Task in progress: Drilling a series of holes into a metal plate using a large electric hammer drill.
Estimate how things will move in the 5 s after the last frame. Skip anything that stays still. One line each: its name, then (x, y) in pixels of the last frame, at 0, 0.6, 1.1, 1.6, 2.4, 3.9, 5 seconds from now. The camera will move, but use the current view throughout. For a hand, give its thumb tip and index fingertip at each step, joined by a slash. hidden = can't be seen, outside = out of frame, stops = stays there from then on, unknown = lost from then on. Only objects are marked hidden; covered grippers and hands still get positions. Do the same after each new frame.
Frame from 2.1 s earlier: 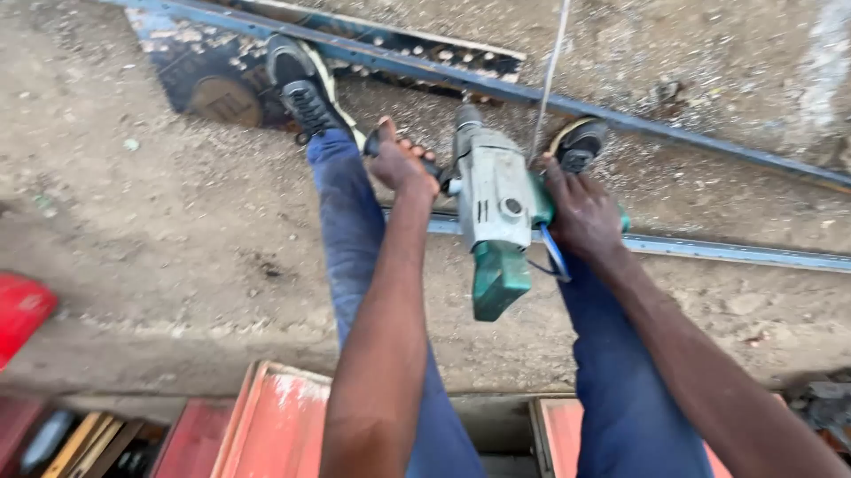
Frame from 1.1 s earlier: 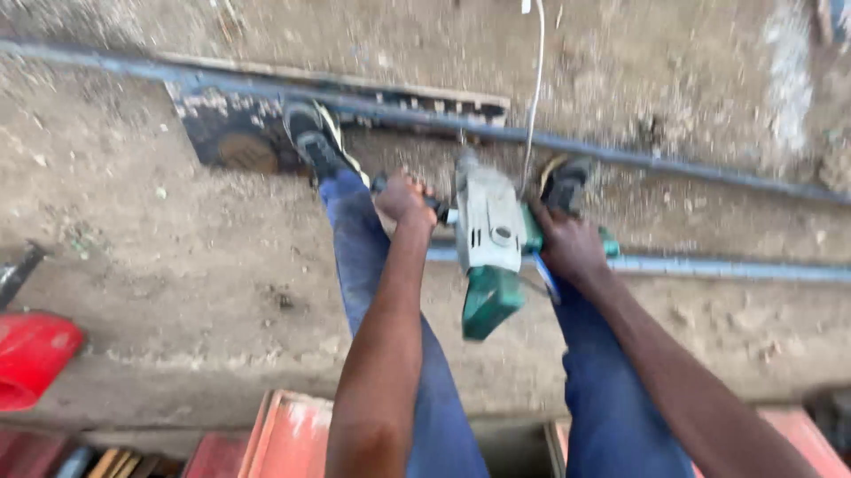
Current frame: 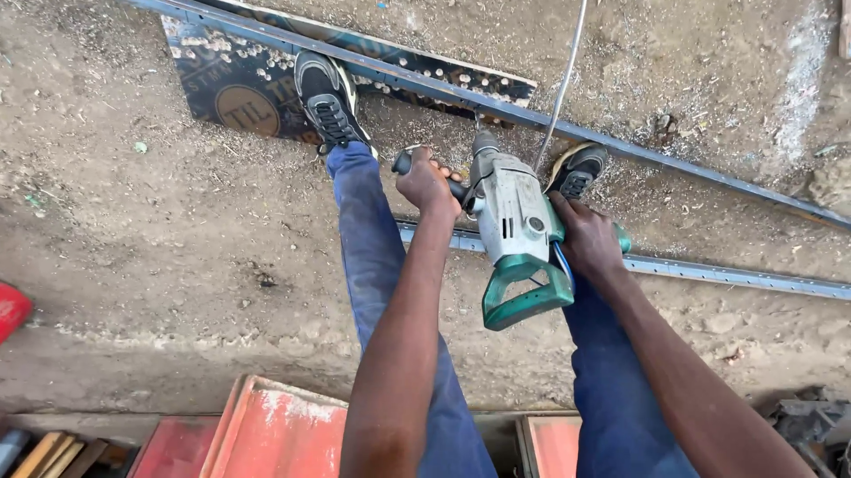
large grey and green electric drill: (513, 219) (515, 216) (510, 203) (504, 208) (491, 212) (501, 213) (506, 208)
left hand: (430, 153)/(423, 158) (426, 150)/(419, 156) (414, 145)/(420, 156) (415, 156)/(418, 159) (394, 194)/(396, 182) (417, 177)/(413, 167) (427, 179)/(420, 171)
right hand: (548, 235)/(551, 194) (552, 233)/(553, 192) (555, 214)/(558, 173) (557, 226)/(552, 171) (562, 233)/(550, 186) (556, 236)/(543, 186) (568, 229)/(556, 183)

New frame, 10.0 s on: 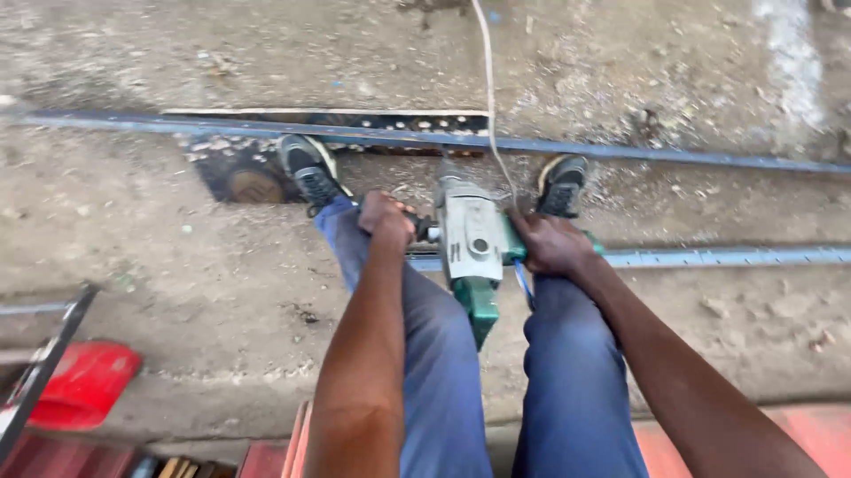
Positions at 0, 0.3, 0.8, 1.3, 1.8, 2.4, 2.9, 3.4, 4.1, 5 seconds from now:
large grey and green electric drill: (471, 243) (469, 236) (471, 235) (538, 274) (575, 108) (570, 81) (578, 99) (536, 243) (467, 281) (456, 261)
left hand: (400, 235)/(396, 220) (381, 232)/(387, 214) (385, 183)/(383, 184) (436, 202)/(432, 200) outside/(456, 7) outside outside/(470, 19) (432, 175)/(422, 183) (387, 223)/(383, 237) (366, 202)/(368, 214)
right hand: (528, 257)/(508, 209) (529, 252)/(507, 200) (526, 258)/(507, 213) (582, 290)/(573, 233) (616, 130)/(620, 74) (614, 114)/(619, 60) (625, 129)/(629, 61) (601, 245)/(585, 209) (505, 287)/(495, 248) (496, 270)/(489, 234)

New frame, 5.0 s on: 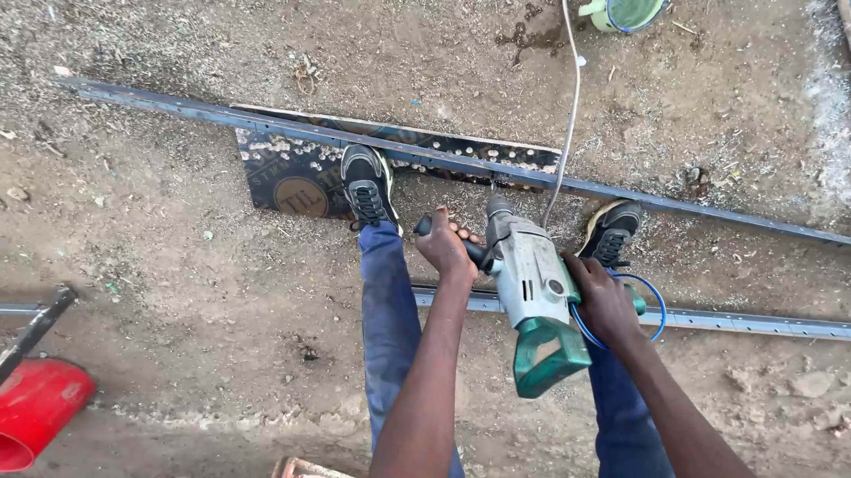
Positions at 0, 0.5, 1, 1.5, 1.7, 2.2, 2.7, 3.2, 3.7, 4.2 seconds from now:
large grey and green electric drill: (532, 281) (515, 280) (514, 273) (521, 276) (522, 275) (525, 265) stops
left hand: (445, 209)/(445, 221) (412, 215)/(431, 228) (407, 211)/(420, 226) (416, 216)/(426, 229) (418, 214)/(427, 226) (425, 209)/(428, 218) (420, 210)/(433, 215) (430, 209)/(432, 216) (446, 241)/(431, 236) (445, 260)/(431, 246)
right hand: (569, 297)/(565, 257) (578, 299)/(562, 255) (584, 295)/(568, 251) (586, 293)/(569, 248) (585, 292)/(567, 244) (591, 284)/(571, 238) (585, 283)/(567, 240) (591, 289)/(576, 240) (594, 277)/(577, 236) (594, 272)/(575, 228)

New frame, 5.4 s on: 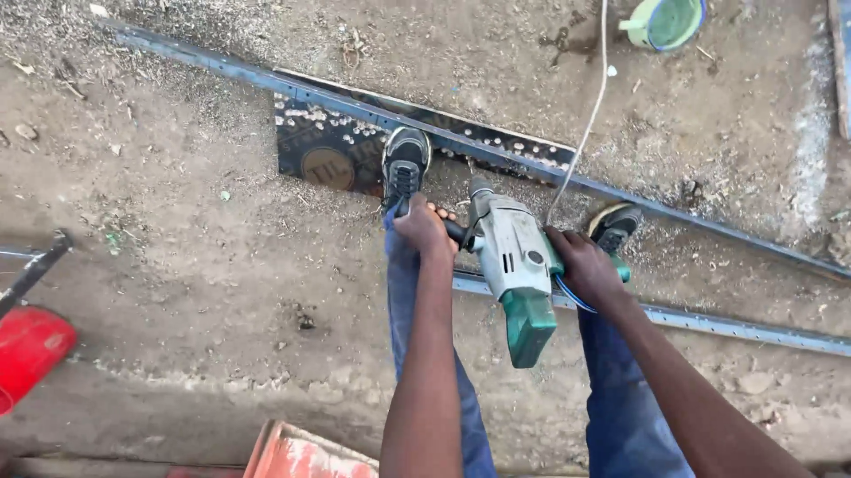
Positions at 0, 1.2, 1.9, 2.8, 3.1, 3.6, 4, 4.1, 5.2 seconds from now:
large grey and green electric drill: (515, 254) (498, 236) (499, 238) (484, 224) (489, 249) (485, 239) stops
left hand: (423, 199)/(424, 204) (404, 182)/(404, 191) (402, 189)/(403, 195) (397, 194)/(398, 201) (399, 204)/(401, 205) (396, 195)/(400, 202) (405, 193)/(408, 199) (407, 195)/(410, 201) (412, 210)/(413, 215)
right hand: (559, 269)/(548, 231) (546, 251)/(531, 213) (544, 254)/(535, 212) (535, 222)/(519, 189) (543, 266)/(526, 223) (531, 247)/(520, 208) (530, 245)/(522, 205) (532, 244)/(523, 205) (539, 247)/(524, 208)

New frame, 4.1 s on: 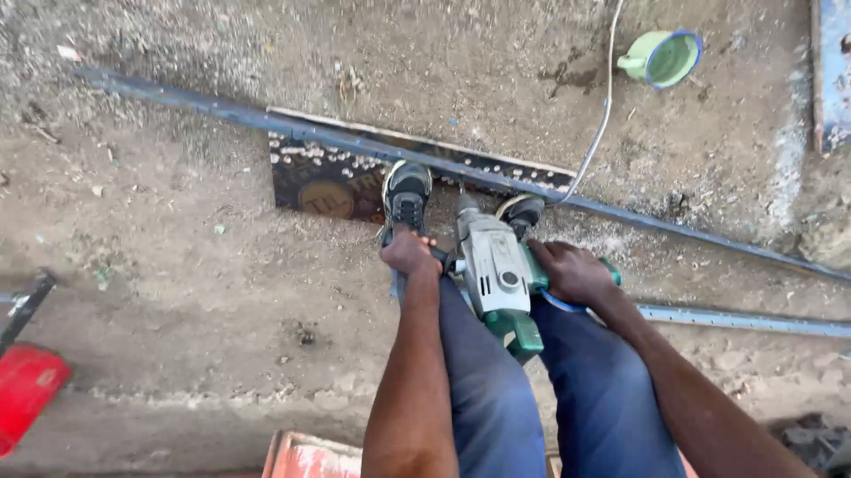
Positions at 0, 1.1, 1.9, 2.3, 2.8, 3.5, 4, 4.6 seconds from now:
left hand: (411, 228)/(415, 234) (415, 240)/(416, 244) (419, 249)/(418, 254) (409, 239)/(423, 242) (424, 247)/(421, 245) (429, 241)/(419, 232) stops
right hand: (540, 281)/(530, 242) (546, 283)/(531, 245) (556, 268)/(538, 229) (560, 264)/(538, 227) (555, 264)/(537, 226) (562, 271)/(537, 230) (553, 272)/(534, 232) (550, 275)/(535, 234)

